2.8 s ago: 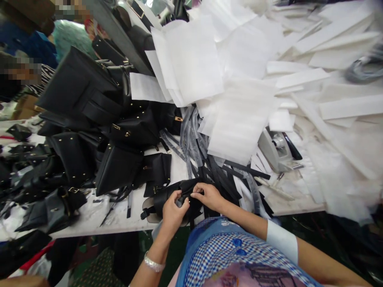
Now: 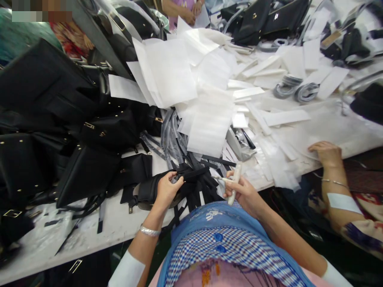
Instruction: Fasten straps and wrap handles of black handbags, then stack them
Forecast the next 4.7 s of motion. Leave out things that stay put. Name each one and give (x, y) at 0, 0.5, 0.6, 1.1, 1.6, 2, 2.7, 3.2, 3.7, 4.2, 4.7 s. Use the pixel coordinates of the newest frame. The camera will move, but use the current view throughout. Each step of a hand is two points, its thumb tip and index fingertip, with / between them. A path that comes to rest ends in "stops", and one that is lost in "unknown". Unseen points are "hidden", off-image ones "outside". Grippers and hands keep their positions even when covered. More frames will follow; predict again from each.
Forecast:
black handbag with gold buckles: (154, 190) (154, 191) (154, 191) (154, 191) (155, 190) (154, 190) (152, 194) (152, 197) (151, 202) (148, 201) (148, 201)
black strap with clear plastic sleeve: (175, 180) (177, 182) (176, 181) (177, 183) (175, 185) (174, 184) (169, 222) (158, 201) (166, 197) (123, 197) (151, 175)
white-handled T-shaped tool: (235, 182) (200, 173) (200, 173) (198, 174) (197, 173) (198, 173) (195, 154) stops
left hand: (182, 177)/(179, 174) (183, 179)/(181, 175) (183, 179)/(181, 175) (184, 180)/(182, 175) (181, 180)/(179, 176) (180, 180)/(179, 175) (183, 178)/(179, 163) unknown
right hand: (227, 180)/(227, 177) (194, 176)/(193, 178) (192, 177)/(192, 178) (188, 179)/(187, 182) (185, 179)/(183, 184) (185, 177)/(185, 182) (169, 208)/(175, 210) (169, 179)/(178, 193) (180, 169)/(194, 174) (137, 198)/(146, 189) (155, 184)/(162, 191)

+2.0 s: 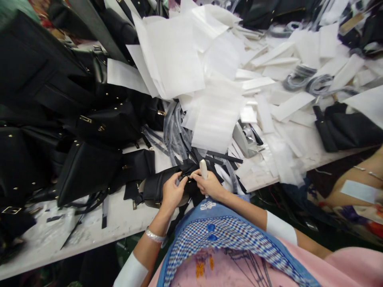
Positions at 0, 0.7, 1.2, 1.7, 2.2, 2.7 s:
black handbag with gold buckles: (159, 187) (159, 192) (160, 196) (160, 202) (157, 200) (157, 200)
black strap with clear plastic sleeve: (181, 182) (179, 222) (170, 203) (177, 198) (135, 203) (159, 174)
white-handled T-shaped tool: (203, 169) (200, 150) stops
left hand: (187, 177)/(185, 172) (192, 177)/(187, 161) unknown
right hand: (193, 174)/(191, 179) (178, 208)/(184, 209) (181, 180)/(189, 193) (193, 169)/(205, 174) (152, 206)/(158, 193) (163, 184)/(170, 191)

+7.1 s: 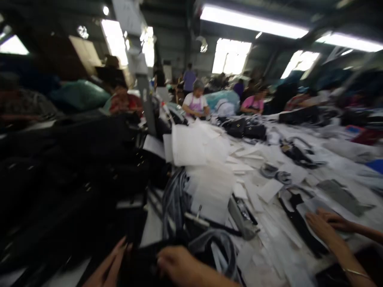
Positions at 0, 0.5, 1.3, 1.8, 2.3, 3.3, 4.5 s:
black handbag with gold buckles: (150, 265) (150, 278) (147, 285) outside (147, 284) (149, 286) outside
black strap with clear plastic sleeve: (215, 239) (198, 248) (201, 249) (175, 219) (183, 230) (185, 225) (185, 228)
right hand: (160, 247)/(159, 245) (146, 257)/(149, 275) (138, 254)/(138, 245) (188, 180)/(182, 189) (164, 245)/(163, 241) (168, 243)/(165, 242) (165, 250)/(164, 248)

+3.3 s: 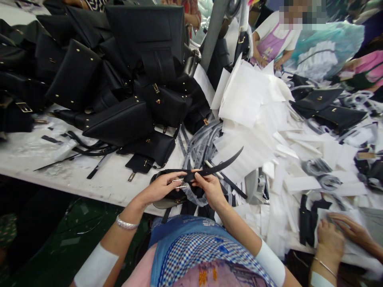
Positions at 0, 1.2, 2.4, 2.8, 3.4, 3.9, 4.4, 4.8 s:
black handbag with gold buckles: (174, 190) (170, 190) (177, 191) (178, 190) (172, 192) (170, 191) (162, 194) (164, 192)
black strap with clear plastic sleeve: (212, 170) (211, 172) (200, 188) (198, 201) (193, 199) (159, 182) (182, 194) (179, 190)
left hand: (183, 181)/(188, 173) (183, 182)/(188, 172) (176, 185)/(174, 174) (179, 189)/(179, 180) (164, 180)/(163, 175) (125, 181)/(122, 180) (150, 174)/(146, 168) (155, 168)/(158, 162)
right hand: (196, 175)/(191, 172) (191, 177)/(189, 175) (206, 171)/(208, 181) (196, 178)/(203, 189) (178, 185)/(180, 179) (181, 186)/(180, 179) (169, 174)/(163, 171) (171, 177)/(170, 180)

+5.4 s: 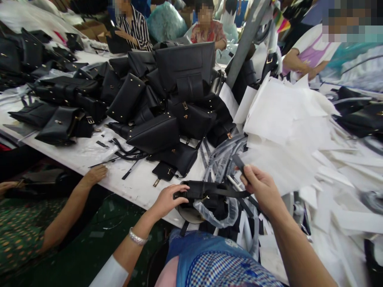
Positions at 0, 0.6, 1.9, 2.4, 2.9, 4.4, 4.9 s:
black handbag with gold buckles: (200, 203) (197, 203) hidden hidden (196, 196) (216, 212) (253, 241)
black strap with clear plastic sleeve: (224, 199) (213, 215) hidden hidden hidden (230, 184) (282, 199)
right hand: (239, 169)/(235, 177) (200, 190)/(203, 197) outside outside (271, 231)/(254, 223) (249, 173)/(238, 172) (290, 194)/(260, 184)

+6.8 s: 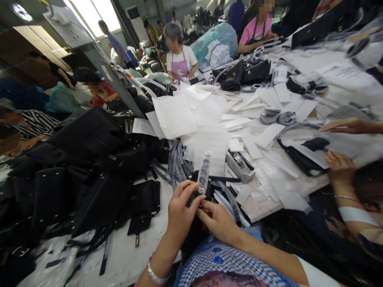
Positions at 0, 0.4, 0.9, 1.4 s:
black handbag with gold buckles: (194, 227) (192, 224) (189, 220) (184, 207)
black strap with clear plastic sleeve: (204, 174) (202, 171) (205, 175) (160, 154)
left hand: (200, 195)/(198, 184) (190, 198)/(200, 191) (183, 203)/(188, 197) (170, 171)/(172, 173)
right hand: (194, 209)/(193, 215) (194, 209)/(192, 216) (199, 198)/(192, 198) (187, 176)/(183, 168)

